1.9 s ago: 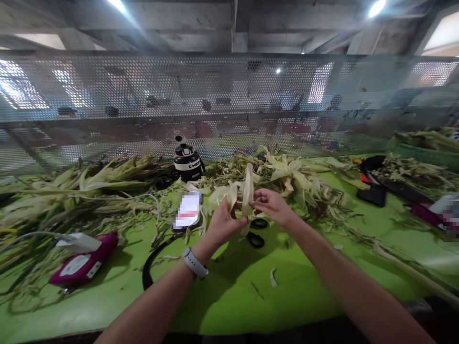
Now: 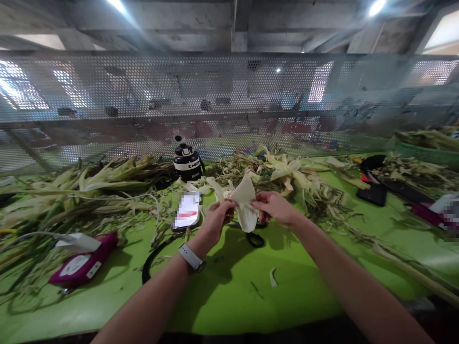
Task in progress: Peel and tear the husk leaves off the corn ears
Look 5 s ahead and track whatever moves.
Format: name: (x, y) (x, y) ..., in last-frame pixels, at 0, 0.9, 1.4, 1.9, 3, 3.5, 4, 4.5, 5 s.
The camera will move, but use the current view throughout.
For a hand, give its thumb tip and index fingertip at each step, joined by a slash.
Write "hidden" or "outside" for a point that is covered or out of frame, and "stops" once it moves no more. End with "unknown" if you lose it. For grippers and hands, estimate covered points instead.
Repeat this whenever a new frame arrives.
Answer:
bunch of pale corn husk leaves: (244, 202) (240, 200) (239, 202) (243, 208) (236, 196) (236, 197) (235, 201) stops
left hand: (236, 205)/(234, 206) (246, 210)/(242, 212) (248, 212)/(245, 210) unknown
right hand: (247, 206)/(251, 206) (247, 205)/(254, 205) (249, 210)/(253, 213) (245, 210)/(246, 214) (243, 210)/(251, 211) (244, 210)/(252, 211) (246, 210)/(247, 213) (244, 209)/(244, 213) (245, 207)/(242, 211)

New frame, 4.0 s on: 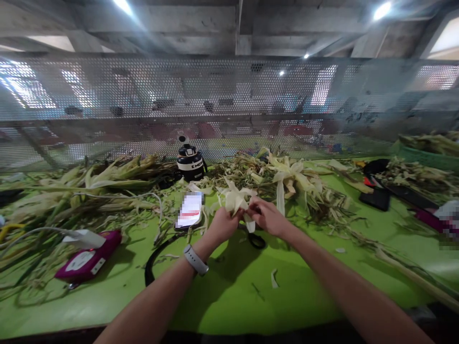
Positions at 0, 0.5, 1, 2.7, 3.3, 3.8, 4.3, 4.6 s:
bunch of pale corn husk leaves: (237, 202) (239, 203) (237, 203) (251, 197) (233, 197) (231, 194) (235, 196) (242, 199)
long pale corn husk leaf: (280, 196) (280, 196) (280, 196) (280, 196) (281, 203) (251, 205) (249, 206) (250, 209)
left hand: (244, 211)/(245, 216) (244, 211)/(246, 215) (237, 216)/(237, 219) (254, 213)/(252, 212) (233, 211)/(236, 206) (247, 205)/(245, 210) (251, 211)/(248, 212) (252, 212)/(248, 213)
right hand: (248, 211)/(249, 214) (246, 210)/(246, 214) (246, 208)/(244, 212) (243, 207)/(248, 209) (277, 203)/(285, 207) (249, 208)/(255, 210) (258, 209)/(255, 207) (255, 212)/(254, 213)

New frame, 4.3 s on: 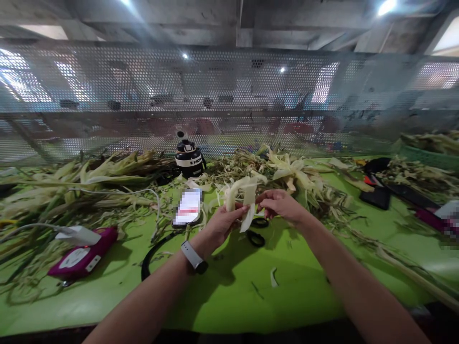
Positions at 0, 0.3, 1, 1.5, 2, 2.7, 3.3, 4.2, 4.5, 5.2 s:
bunch of pale corn husk leaves: (235, 193) (242, 196) (246, 196) (246, 196) (252, 203) (234, 190) (239, 190) (248, 197) stops
long pale corn husk leaf: (250, 204) (251, 207) (251, 204) (250, 204) (254, 203) (245, 194) (246, 194) hidden hidden hidden
left hand: (251, 209)/(247, 210) (252, 210)/(248, 210) (255, 213)/(251, 213) (256, 211)/(250, 213) (254, 213)/(252, 209) (246, 203)/(241, 203) (246, 204)/(242, 203) (251, 207)/(257, 213) (250, 206)/(255, 217) (251, 222)/(256, 215)

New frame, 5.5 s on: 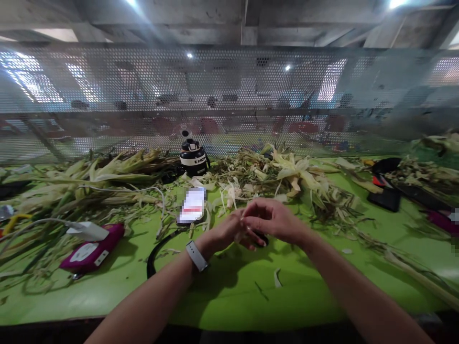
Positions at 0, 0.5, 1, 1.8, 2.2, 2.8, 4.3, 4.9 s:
bunch of pale corn husk leaves: (244, 218) (244, 196) (236, 229) (242, 233) (240, 233) (240, 232) (242, 237) (253, 242)
left hand: (255, 221)/(261, 223) (247, 201)/(246, 200) (246, 194)/(249, 195) (246, 196)/(252, 207) (247, 198)/(252, 203) (249, 199)/(252, 205) (247, 204)/(253, 213) (249, 205)/(252, 214)
right hand: (245, 221)/(244, 220) (256, 200)/(255, 203) (250, 204)/(255, 206) (254, 199)/(252, 200) (254, 199)/(252, 200) (254, 199)/(254, 197) (251, 204)/(252, 199) (250, 204)/(249, 202)

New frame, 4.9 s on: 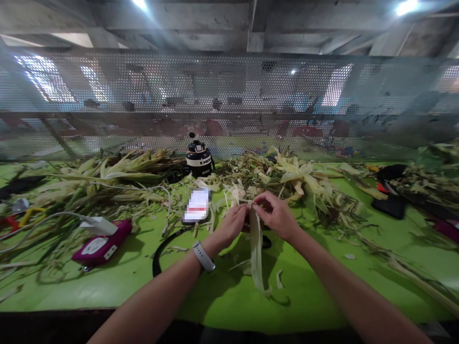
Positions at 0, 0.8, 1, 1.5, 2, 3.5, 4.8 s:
bunch of pale corn husk leaves: (256, 244) (257, 243) (258, 243) (257, 240) (257, 238) (258, 224) (273, 199)
left hand: (253, 207)/(256, 215) (255, 208)/(253, 218) (255, 211)/(256, 218) (256, 211)/(256, 220) (258, 209)/(257, 219) (258, 209)/(265, 228) (266, 211)/(268, 220)
right hand: (254, 206)/(253, 204) (255, 207)/(253, 207) (255, 207)/(253, 207) (252, 207)/(253, 208) (254, 201)/(257, 198) (265, 193)/(264, 197) (288, 179)/(288, 184)

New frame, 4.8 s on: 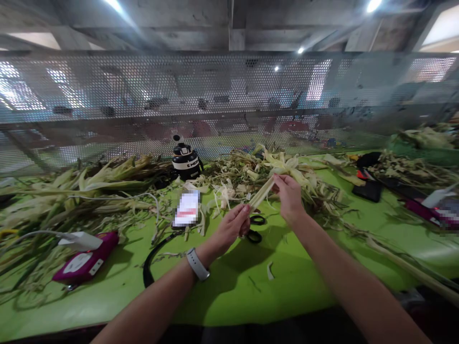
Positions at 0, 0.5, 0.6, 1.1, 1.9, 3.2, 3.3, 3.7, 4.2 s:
bunch of pale corn husk leaves: (260, 195) (253, 191) (250, 190) (239, 188) (245, 197) (232, 193) (233, 193) (247, 187) (231, 190)
thin corn husk strip: hidden hidden hidden (269, 191) (248, 211) (237, 215) (235, 213) (240, 213) (236, 212)
left hand: (253, 207)/(257, 216) (242, 200)/(242, 209) (239, 197)/(238, 206) (232, 192)/(229, 201) (242, 199)/(242, 209) (230, 190)/(230, 205) (231, 191)/(231, 206) (236, 195)/(233, 209) (232, 196)/(232, 206)
right hand: (273, 174)/(273, 179) (268, 180)/(270, 184) (269, 192)/(271, 192) (279, 214)/(281, 210) (250, 211)/(252, 213) (239, 212)/(246, 219) (236, 196)/(241, 210) (240, 189)/(250, 196) (236, 208)/(246, 213)

